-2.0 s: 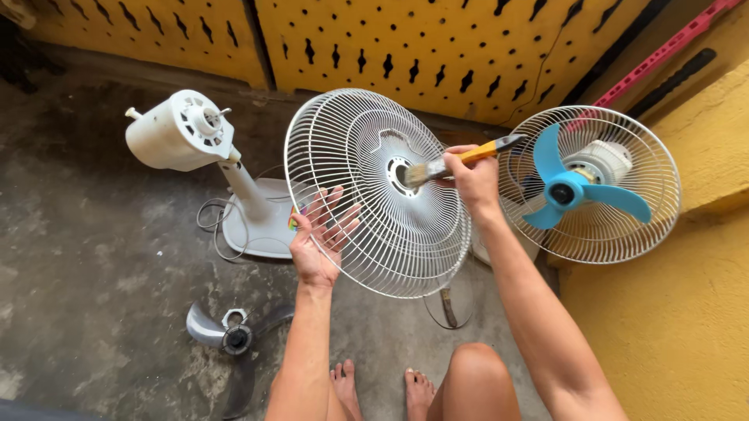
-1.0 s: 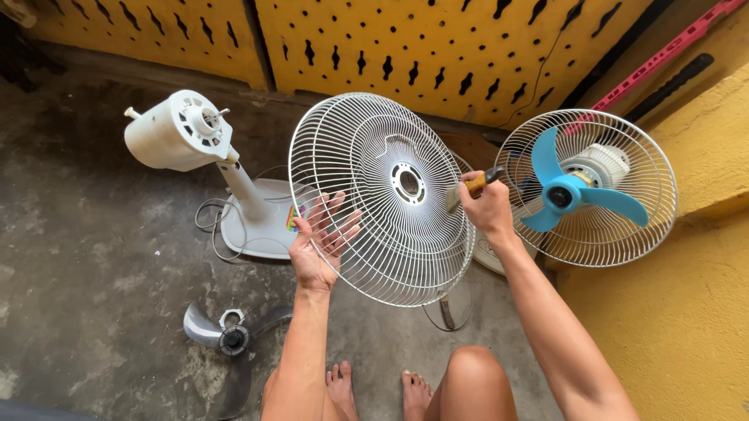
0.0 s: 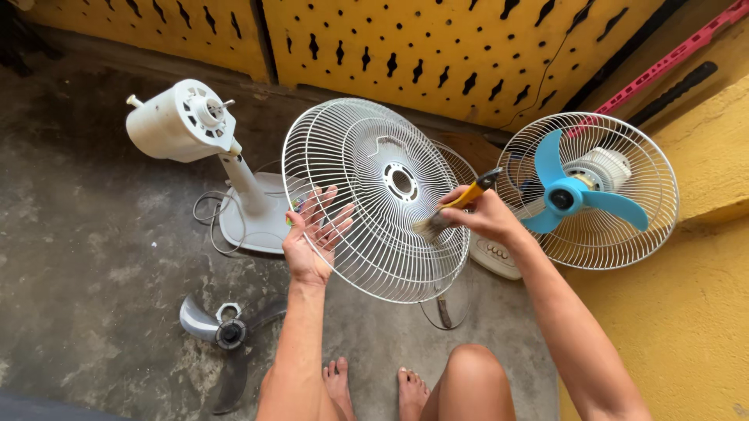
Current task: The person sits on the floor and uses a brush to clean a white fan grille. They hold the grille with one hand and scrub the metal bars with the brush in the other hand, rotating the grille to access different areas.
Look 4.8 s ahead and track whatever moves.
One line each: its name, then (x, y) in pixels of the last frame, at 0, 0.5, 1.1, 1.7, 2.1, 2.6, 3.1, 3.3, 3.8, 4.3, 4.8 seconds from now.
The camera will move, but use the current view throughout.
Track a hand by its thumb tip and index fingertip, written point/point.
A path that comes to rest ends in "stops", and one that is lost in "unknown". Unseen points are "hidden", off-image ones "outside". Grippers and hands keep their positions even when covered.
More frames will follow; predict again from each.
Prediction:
white wire fan grille: (378, 199) (393, 225) (393, 200) (377, 172) (380, 178) (383, 196) (375, 193) (366, 187) (367, 190) (357, 189) (349, 194)
yellow-handled paintbrush: (459, 203) (432, 219) (422, 159) (414, 122) (428, 104) (435, 159) (471, 195) (470, 235) (433, 200) (439, 226) (434, 249)
left hand: (284, 207)/(320, 188) (294, 199)/(333, 190) (297, 207)/(338, 186) (341, 228)/(344, 191) (343, 232)/(347, 196) (335, 227)/(342, 196) (333, 220)/(337, 190) (332, 217)/(336, 187) (338, 215)/(340, 188) (343, 204)/(345, 180) (336, 202)/(336, 178)
right hand: (446, 208)/(444, 198) (431, 209)/(422, 211) (411, 156)/(405, 153) (391, 128)/(394, 123) (404, 112)/(406, 109) (421, 165)/(421, 158) (444, 199)/(444, 186) (456, 232)/(455, 223) (415, 206)/(416, 194) (412, 229)/(413, 215) (424, 243)/(424, 235)

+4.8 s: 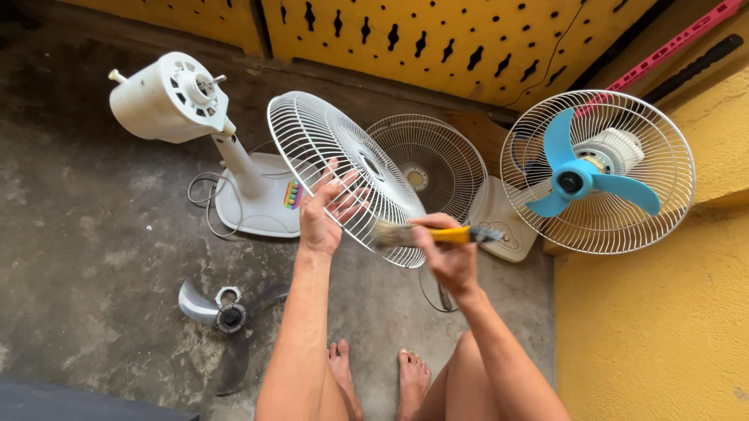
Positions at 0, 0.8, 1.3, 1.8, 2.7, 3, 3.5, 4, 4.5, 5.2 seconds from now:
white wire fan grille: (349, 178) (344, 176) (343, 172) (371, 156) (380, 134) (390, 163) (387, 168) (389, 167) (400, 169) (386, 165)
yellow-handled paintbrush: (437, 235) (445, 256) (470, 260) (484, 222) (461, 183) (473, 191) (454, 151) (456, 177) (481, 166) (437, 159)
left hand: (334, 186)/(335, 160) (318, 183)/(314, 160) (309, 184)/(307, 158) (301, 183)/(309, 148) (371, 214)/(363, 170) (360, 212)/(353, 169) (364, 214)/(359, 171) (363, 214)/(359, 172) (355, 223)/(361, 180) (379, 179)/(412, 160)
right hand: (426, 229)/(426, 221) (428, 257)/(427, 244) (451, 257)/(454, 243) (498, 221)/(480, 220) (459, 178)/(446, 177) (451, 186)/(455, 179) (440, 157)/(438, 151) (447, 173)/(449, 163) (476, 160)/(469, 161) (431, 147)/(423, 147)

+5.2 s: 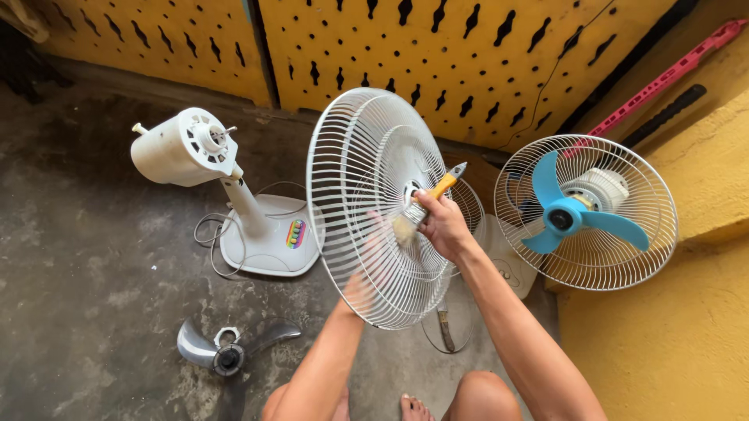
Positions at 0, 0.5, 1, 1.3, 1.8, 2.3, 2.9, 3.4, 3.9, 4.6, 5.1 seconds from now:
white wire fan grille: (382, 207) (386, 212) (383, 203) (378, 214) (367, 230) (360, 222) (357, 222) (358, 212) (354, 212) (368, 242) (358, 237)
yellow-handled paintbrush: (429, 201) (467, 169) (436, 196) (454, 194) (455, 204) (445, 206) (438, 213) (449, 215) (454, 196) (455, 226) (451, 210)
left hand: (374, 221)/(406, 203) (361, 179)/(398, 170) (359, 178)/(407, 173) (346, 182)/(402, 179) (333, 189)/(385, 188) (338, 184)/(390, 195) (337, 183)/(380, 198) (328, 170)/(372, 186) (320, 168)/(370, 179) (332, 198)/(372, 210) (321, 191)/(365, 202)
right hand: (424, 190)/(417, 190) (438, 172)/(437, 167) (431, 196)/(433, 181) (434, 204)/(438, 189) (435, 215)/(438, 199) (425, 212)/(431, 197) (419, 228)/(421, 209) (437, 224)/(438, 206) (439, 206)/(442, 192) (436, 227)/(438, 213) (430, 214)/(435, 200)

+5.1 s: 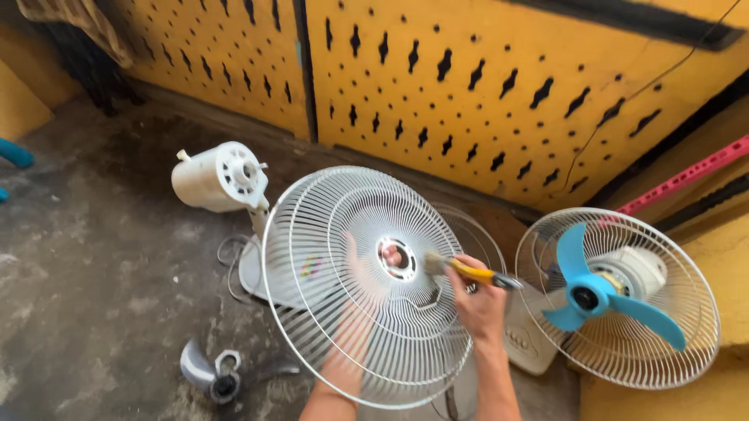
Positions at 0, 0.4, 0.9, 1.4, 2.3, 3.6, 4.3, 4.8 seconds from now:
white wire fan grille: (370, 284) (377, 275) (379, 262) (376, 260) (368, 250) (378, 267) (392, 253) (385, 258)
yellow-handled paintbrush: (470, 274) (478, 263) (490, 275) (463, 277) (466, 262) (461, 197) (465, 200) (478, 168)
left hand: (341, 232)/(383, 250) (356, 227)/(388, 240) (369, 216)/(398, 230) (379, 218)/(406, 230) (384, 224)/(406, 230) (370, 225)/(397, 232) (390, 213)/(407, 224) (406, 240)/(412, 254)
right hand: (447, 275)/(455, 260) (453, 263)/(461, 254) (460, 267)/(467, 258) (451, 271)/(452, 264) (449, 267)/(455, 257) (436, 194)/(437, 188) (442, 206)/(448, 195) (460, 168)/(453, 163)

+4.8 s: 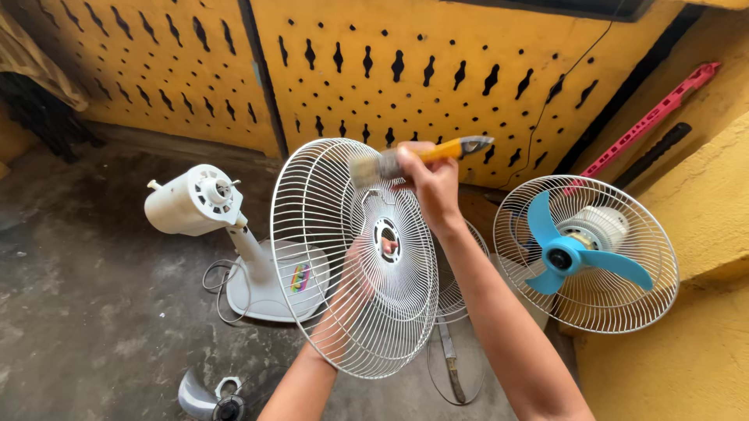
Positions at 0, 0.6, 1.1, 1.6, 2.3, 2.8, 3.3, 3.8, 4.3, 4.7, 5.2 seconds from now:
white wire fan grille: (357, 256) (353, 260) (355, 254) (362, 259) (368, 251) (377, 247) (384, 254) (376, 249) (368, 252) (366, 256) (360, 247)
yellow-handled paintbrush: (421, 157) (404, 182) (423, 188) (422, 192) (411, 179) (421, 175) (419, 170) (435, 183) (431, 179) (429, 177) (418, 196)
left hand: (374, 236)/(381, 248) (367, 237)/(379, 246) (365, 235)/(381, 241) (371, 233)/(390, 242) (382, 213)/(394, 215) (386, 215)/(399, 217) (388, 213)/(403, 212) (367, 214)/(397, 211) (352, 222)/(377, 213) (347, 222)/(376, 213) (346, 218)/(377, 214)
right hand: (405, 160)/(400, 156) (389, 184)/(390, 175) (402, 188)/(405, 181) (403, 191)/(406, 183) (398, 181)/(395, 173) (407, 176)/(409, 165) (404, 178)/(403, 171) (421, 189)/(421, 182) (417, 190)/(416, 181) (415, 185)/(416, 173) (411, 197)/(408, 193)

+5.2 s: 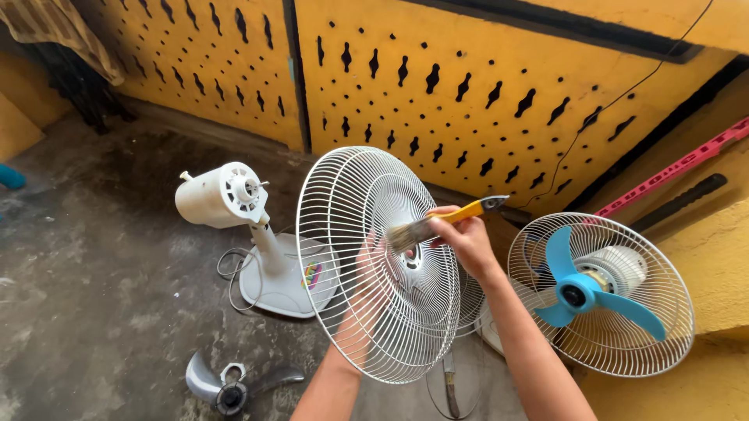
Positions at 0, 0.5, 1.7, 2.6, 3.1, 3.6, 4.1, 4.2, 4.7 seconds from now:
white wire fan grille: (380, 263) (382, 273) (411, 245) (400, 258) (398, 250) (399, 253) (404, 219) (402, 221) (397, 276)
yellow-handled paintbrush: (445, 221) (446, 223) (437, 252) (445, 218) (445, 218) (450, 219) (460, 221) (453, 223) (431, 246)
left hand: (370, 233)/(401, 233) (371, 234)/(402, 233) (360, 231)/(380, 228) (369, 286)/(361, 250) (366, 288)/(358, 250) (372, 288)/(363, 250) (379, 303)/(385, 261) (353, 293)/(362, 253) (299, 257)/(334, 258)
right hand: (439, 222)/(435, 216) (426, 228)/(428, 219) (428, 247)/(429, 258) (422, 222)/(424, 213) (431, 216)/(431, 209) (430, 219)/(432, 218) (444, 215)/(439, 222) (440, 219)/(436, 223) (415, 258)/(419, 261)

